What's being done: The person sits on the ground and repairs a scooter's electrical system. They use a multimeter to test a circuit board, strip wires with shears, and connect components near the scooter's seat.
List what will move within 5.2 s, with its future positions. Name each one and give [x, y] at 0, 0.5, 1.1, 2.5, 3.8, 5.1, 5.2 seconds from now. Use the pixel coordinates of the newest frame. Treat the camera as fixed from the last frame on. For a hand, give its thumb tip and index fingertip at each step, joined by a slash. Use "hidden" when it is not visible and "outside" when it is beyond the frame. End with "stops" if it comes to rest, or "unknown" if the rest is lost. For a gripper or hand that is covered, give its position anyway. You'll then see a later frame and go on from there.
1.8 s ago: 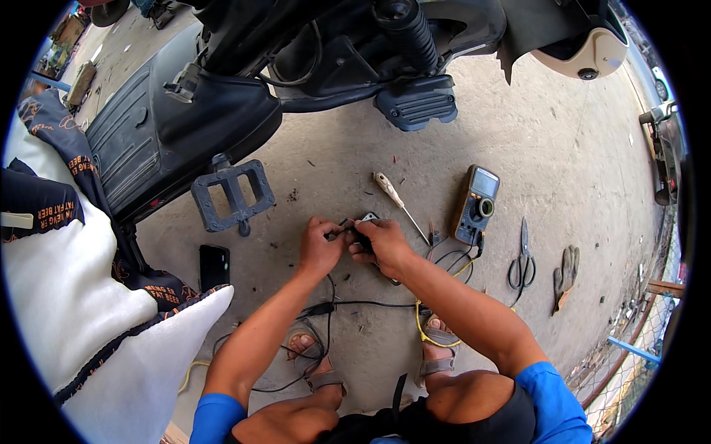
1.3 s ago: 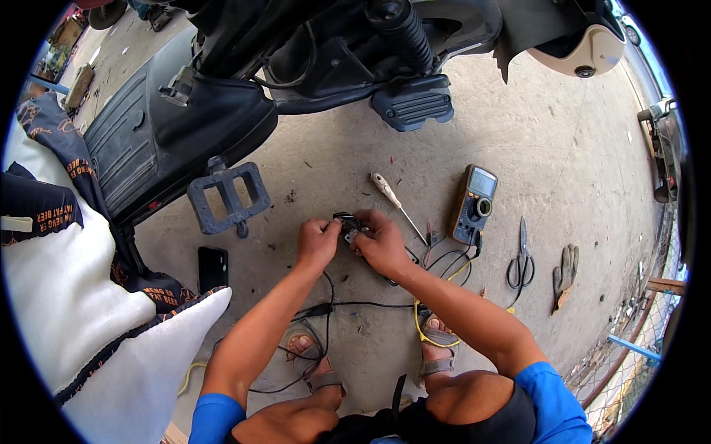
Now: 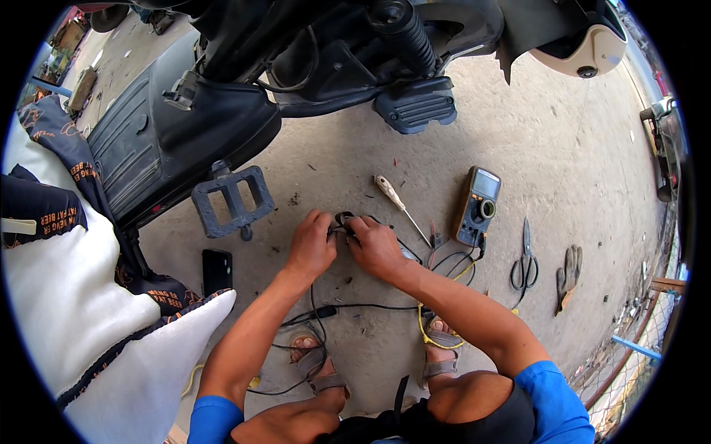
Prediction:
black charger cable: [312, 291] [308, 297] [305, 289] [303, 289] [303, 290] [298, 290] [297, 290]
black electrical tape: [343, 219] [343, 223] [344, 219] [340, 225] [342, 249] [337, 271] [336, 268]
right hand: [351, 239]/[348, 227] [352, 237]/[349, 229] [350, 243]/[348, 233] [349, 255]/[350, 253] [345, 243]/[351, 254] [336, 257]/[340, 265] [337, 256]/[340, 264]

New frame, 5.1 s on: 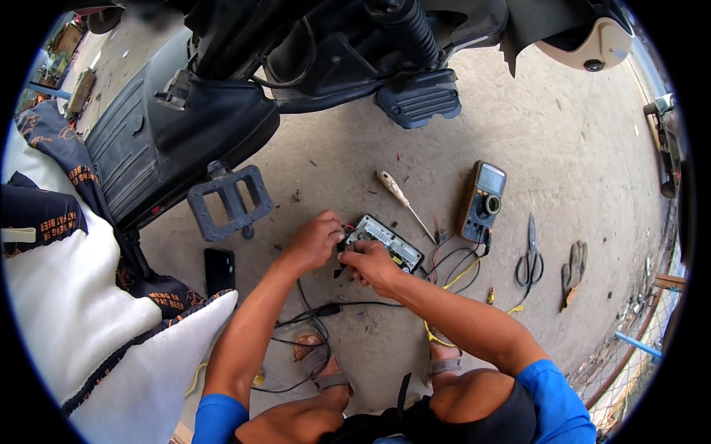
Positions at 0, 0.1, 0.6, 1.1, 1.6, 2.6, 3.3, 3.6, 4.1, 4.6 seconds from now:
black electrical tape: [340, 269] [339, 266] [337, 246] [345, 238] [327, 223] [340, 224] [339, 225] [341, 226] [339, 243] [342, 261]
left hand: [340, 236]/[341, 233] [338, 236]/[342, 232] [332, 250]/[342, 241] [337, 245]/[333, 243] [340, 235]/[332, 247] [333, 236]/[332, 233] stops
right hand: [339, 255]/[343, 263] [340, 254]/[343, 261] [344, 239]/[349, 247] [349, 221]/[349, 234] [345, 237]/[343, 247] [342, 240]/[339, 244] [342, 244]/[338, 247] [344, 243]/[341, 247] [344, 243]/[344, 259] [338, 250]/[337, 256]

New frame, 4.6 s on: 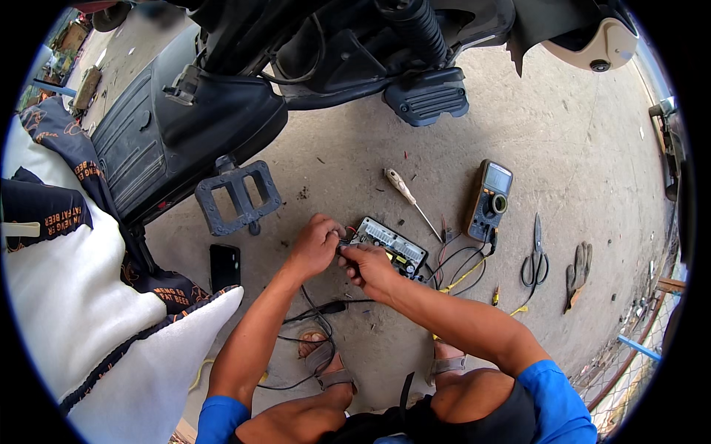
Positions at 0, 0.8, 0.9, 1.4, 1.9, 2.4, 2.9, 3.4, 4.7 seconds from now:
black electrical tape: [348, 259] [345, 263] [350, 260] [348, 237] [347, 229] [345, 227] [345, 229] [349, 260] [352, 243]
right hand: [344, 247]/[343, 253] [346, 252]/[351, 259] [349, 247]/[354, 253] [356, 226]/[358, 235] [355, 241]/[353, 251] [347, 240]/[346, 250] [349, 240]/[348, 248] [348, 251]/[346, 256] [354, 230]/[357, 238]

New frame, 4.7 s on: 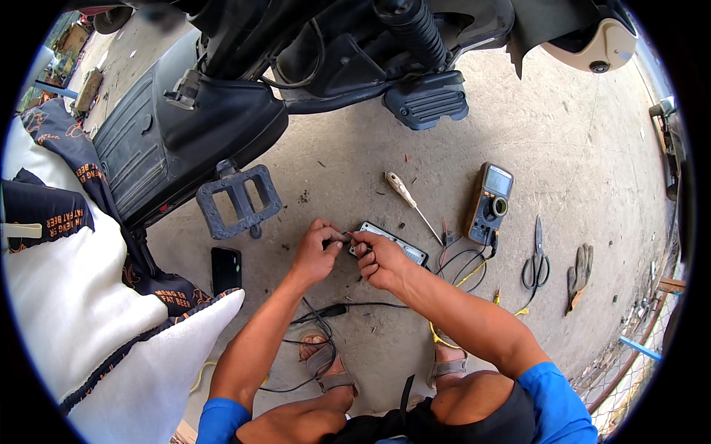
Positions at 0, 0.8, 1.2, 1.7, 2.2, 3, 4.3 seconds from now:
black electrical tape: [353, 246] [349, 228] [348, 232] [349, 236] [348, 254] [346, 246] [350, 248]
right hand: [355, 233]/[358, 241] [352, 245]/[353, 255] [349, 242]/[349, 251] [352, 243]/[350, 254] [353, 250]/[349, 256] [350, 239]/[350, 247] [356, 250]/[350, 242]

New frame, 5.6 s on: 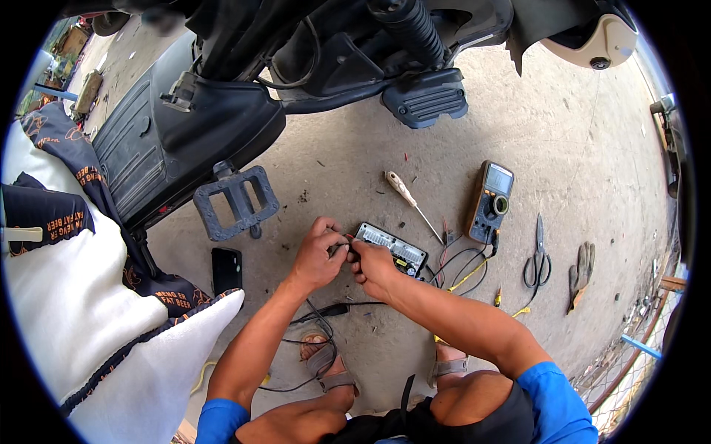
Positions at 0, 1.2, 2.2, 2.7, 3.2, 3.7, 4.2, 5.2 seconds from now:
black charger cable: [310, 303] [311, 304] [310, 307] [310, 307] [314, 312] [315, 312] [315, 314] [317, 289]
left hand: [344, 248]/[344, 243] [341, 250]/[343, 244] [337, 256]/[342, 245] [341, 249]/[338, 246] [342, 252]/[341, 244] [343, 249]/[339, 247] [345, 247]/[339, 245] [326, 287]/[321, 279]
right hand: [354, 241]/[349, 249] [350, 242]/[348, 250] [348, 241]/[349, 252] [349, 245]/[351, 252] [349, 242]/[350, 251] [353, 246]/[349, 253] [362, 271]/[356, 275] [366, 312]/[370, 315]

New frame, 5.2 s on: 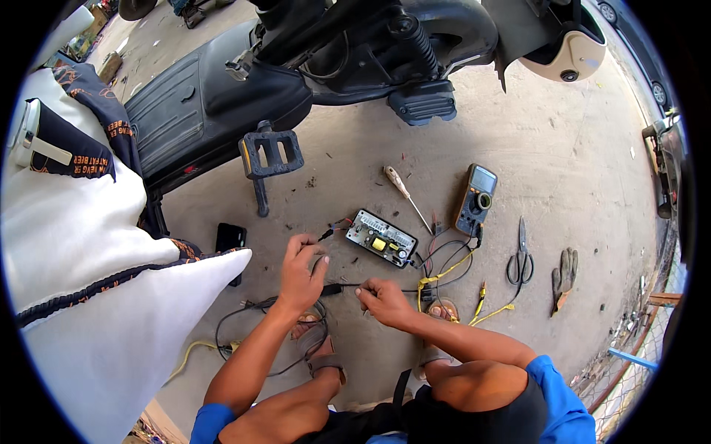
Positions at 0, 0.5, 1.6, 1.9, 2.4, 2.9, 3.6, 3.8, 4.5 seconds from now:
black charger cable: [314, 264] [294, 258] [294, 258] [294, 258] [294, 258] [294, 258] [294, 258] [294, 258] hidden
left hand: [324, 260]/[320, 251] [323, 289]/[321, 284] [289, 357]/[297, 354] [273, 363]/[289, 361] [274, 359]/[294, 360] [285, 350]/[300, 348] outside/[305, 427] unknown
right hand: [358, 290]/[362, 297] [389, 293]/[396, 308] [464, 364]/[457, 363] [465, 324]/[466, 322] [510, 264]/[513, 260] [504, 262]/[510, 258] [456, 324]/[455, 321] [447, 326]/[446, 323] [447, 305]/[440, 303]

